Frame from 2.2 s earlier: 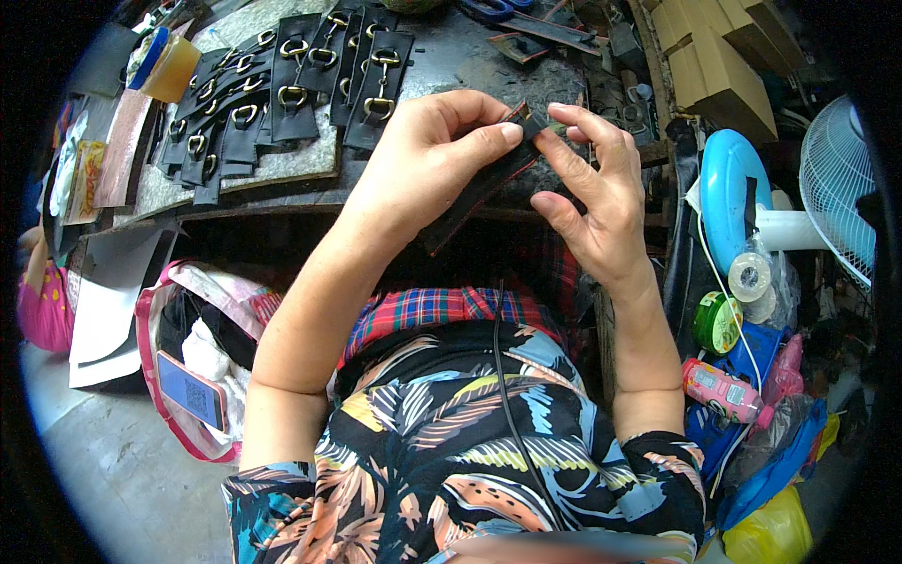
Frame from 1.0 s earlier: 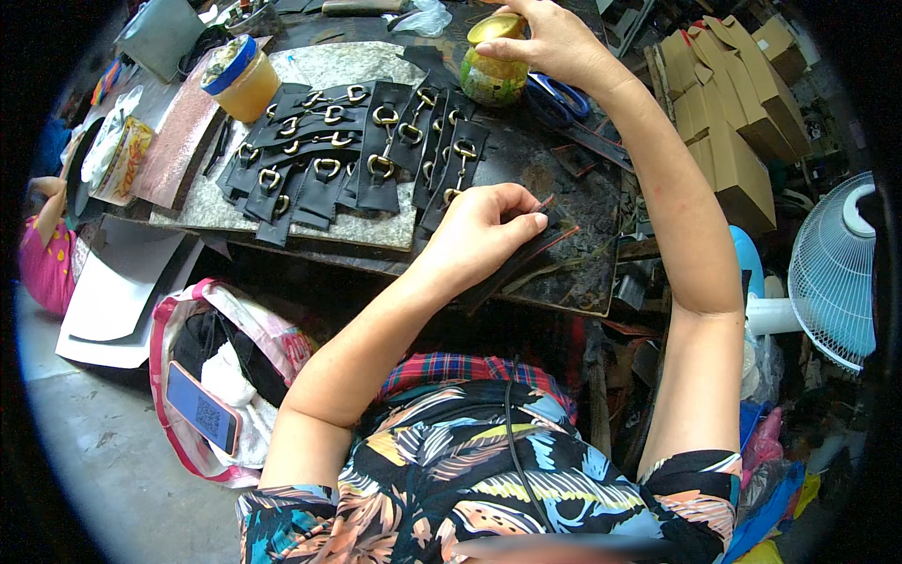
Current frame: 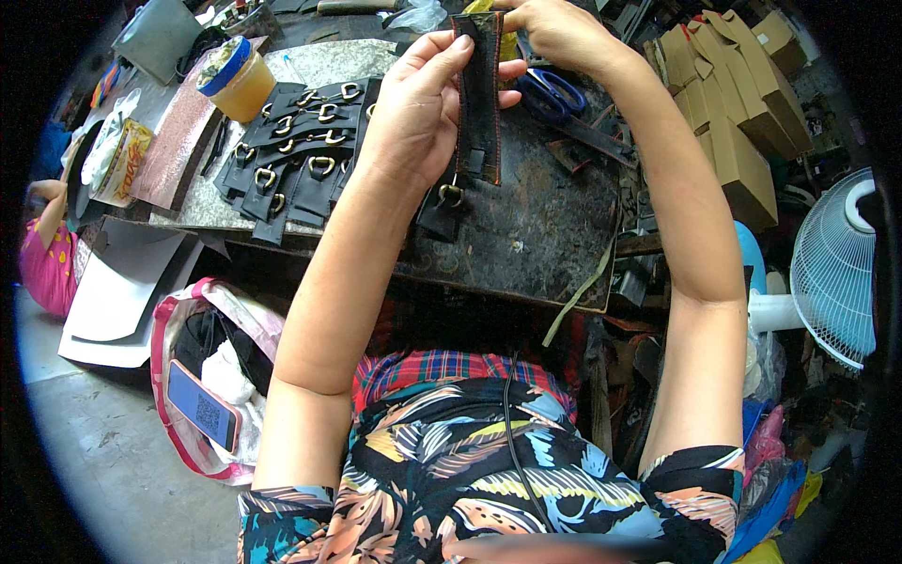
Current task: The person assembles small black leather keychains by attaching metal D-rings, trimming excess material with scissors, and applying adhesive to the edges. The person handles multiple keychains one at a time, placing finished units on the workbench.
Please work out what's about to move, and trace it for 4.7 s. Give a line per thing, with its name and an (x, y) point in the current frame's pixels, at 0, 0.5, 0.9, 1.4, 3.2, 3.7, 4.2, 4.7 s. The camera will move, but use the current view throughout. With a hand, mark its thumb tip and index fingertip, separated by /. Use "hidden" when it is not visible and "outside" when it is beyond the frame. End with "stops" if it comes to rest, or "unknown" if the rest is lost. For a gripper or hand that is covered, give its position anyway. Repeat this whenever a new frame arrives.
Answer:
black leather strap with metal rings: (479, 99) (498, 183) (525, 224) (515, 240) hidden hidden hidden hidden
black leather strap with metal rings: (445, 206) (445, 206) (445, 206) (445, 206) (445, 206) (445, 206) (491, 158) (572, 251)
yellow jar lid: (479, 6) (483, 24) hidden hidden (488, 14) hidden hidden hidden
left hand: (460, 36)/(479, 33) (497, 121)/(510, 124) (538, 189)/(539, 188) (542, 197)/(542, 199) (485, 26)/(473, 15) (473, 26)/(454, 14) (468, 178)/(469, 137) (540, 260)/(554, 226)
right hand: (517, 32)/(488, 25) (560, 40)/(531, 26) (608, 205)/(580, 181) (593, 237)/(566, 204) (550, 42)/(543, 24) (493, 69)/(509, 39) (587, 178)/(584, 126) (579, 218)/(594, 160)

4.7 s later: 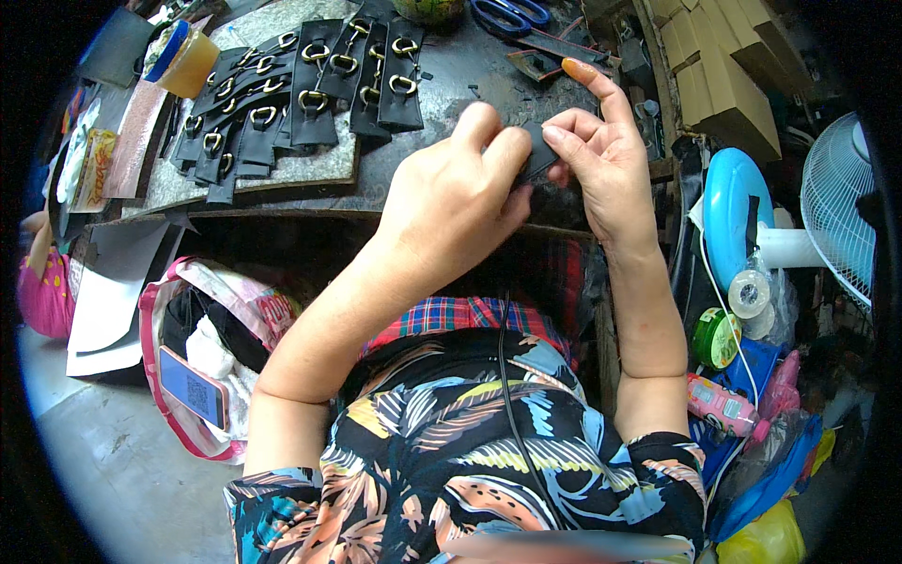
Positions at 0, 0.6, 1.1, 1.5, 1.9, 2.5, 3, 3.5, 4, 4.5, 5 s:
black leather strap with metal rings: (536, 152) (483, 178) (481, 177) (481, 181) (485, 185) (461, 187) (484, 137) (563, 177) (490, 194) (485, 201) (484, 200)
left hand: (511, 179)/(521, 139) (502, 148)/(512, 153) (497, 144)/(510, 148) (500, 148)/(514, 149) (506, 156)/(519, 151) (493, 146)/(506, 155) (473, 87)/(482, 75) (515, 175)/(557, 120) (529, 158)/(527, 156) (527, 165)/(531, 162) (522, 150)/(519, 161)
right hand: (550, 128)/(563, 67) (567, 161)/(544, 130) (570, 169)/(554, 126) (571, 158)/(556, 128) (564, 168)/(543, 135) (549, 183)/(525, 144) (566, 189)/(574, 109) (566, 184)/(600, 80) (578, 184)/(561, 143) (545, 197)/(551, 148) (570, 225)/(537, 158)

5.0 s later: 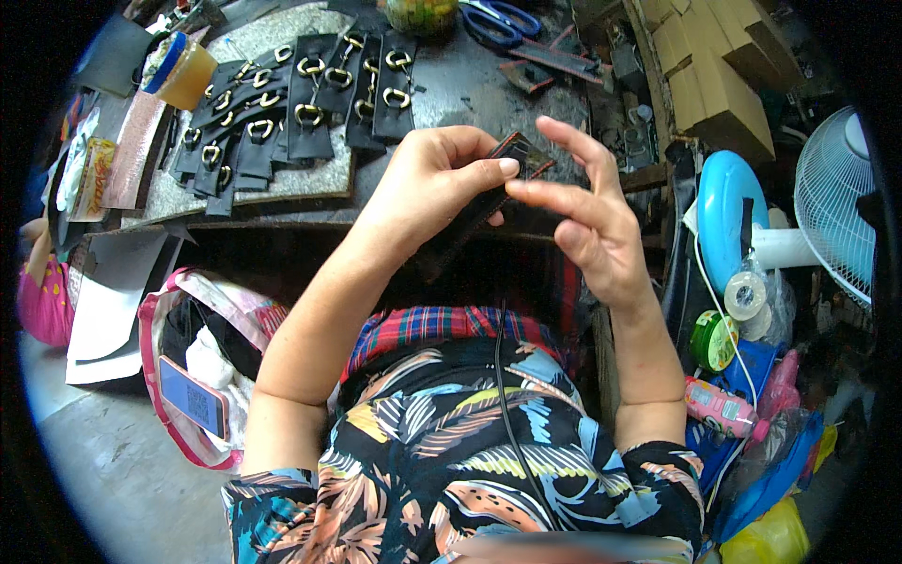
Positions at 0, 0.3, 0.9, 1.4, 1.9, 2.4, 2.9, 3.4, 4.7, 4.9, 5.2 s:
black leather strap with metal rings: (476, 211) (515, 148) outside hidden hidden hidden hidden hidden hidden hidden hidden
black leather strap with metal rings: (396, 86) (396, 86) (396, 86) (396, 86) (396, 86) (406, 51) (411, 52) (483, 145) (468, 187) (472, 188) (467, 202)
left hand: (514, 161)/(511, 171) (515, 105)/(517, 101) (442, 40)/(448, 6) outside outside (408, 101)/(404, 78) (418, 100)/(403, 80) (444, 150)/(468, 99) (495, 150)/(506, 135) (498, 154)/(510, 143) (497, 162)/(509, 159)
right hand: (561, 234)/(528, 169) (525, 160)/(566, 68) outside outside (453, 6)/outside (429, 112)/(421, 32) (481, 106)/(475, 46) (525, 114)/(547, 51) (545, 180)/(528, 128) (540, 179)/(527, 132) (533, 185)/(522, 149)

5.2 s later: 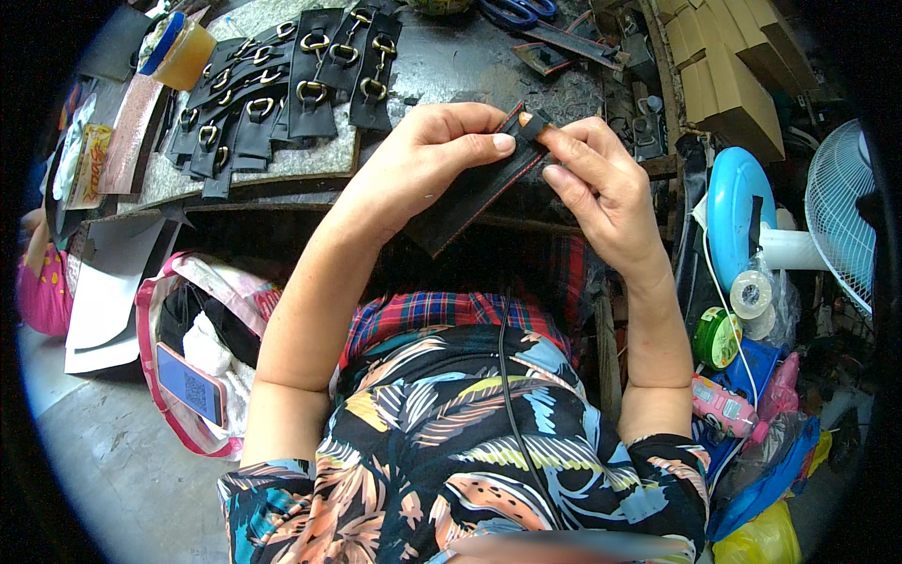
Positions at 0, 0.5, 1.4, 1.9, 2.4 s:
black leather strap with metal rings: (479, 186) (513, 135) (497, 179) (483, 183) (490, 175)
left hand: (510, 145)/(521, 142) (493, 84)/(504, 83) (532, 145)/(529, 134) (524, 142)/(530, 136) (521, 139)/(512, 134)
right hand: (546, 171)/(536, 133) (557, 183)/(586, 90) (584, 166)/(574, 120) (544, 191)/(547, 131) (609, 191)/(558, 131)

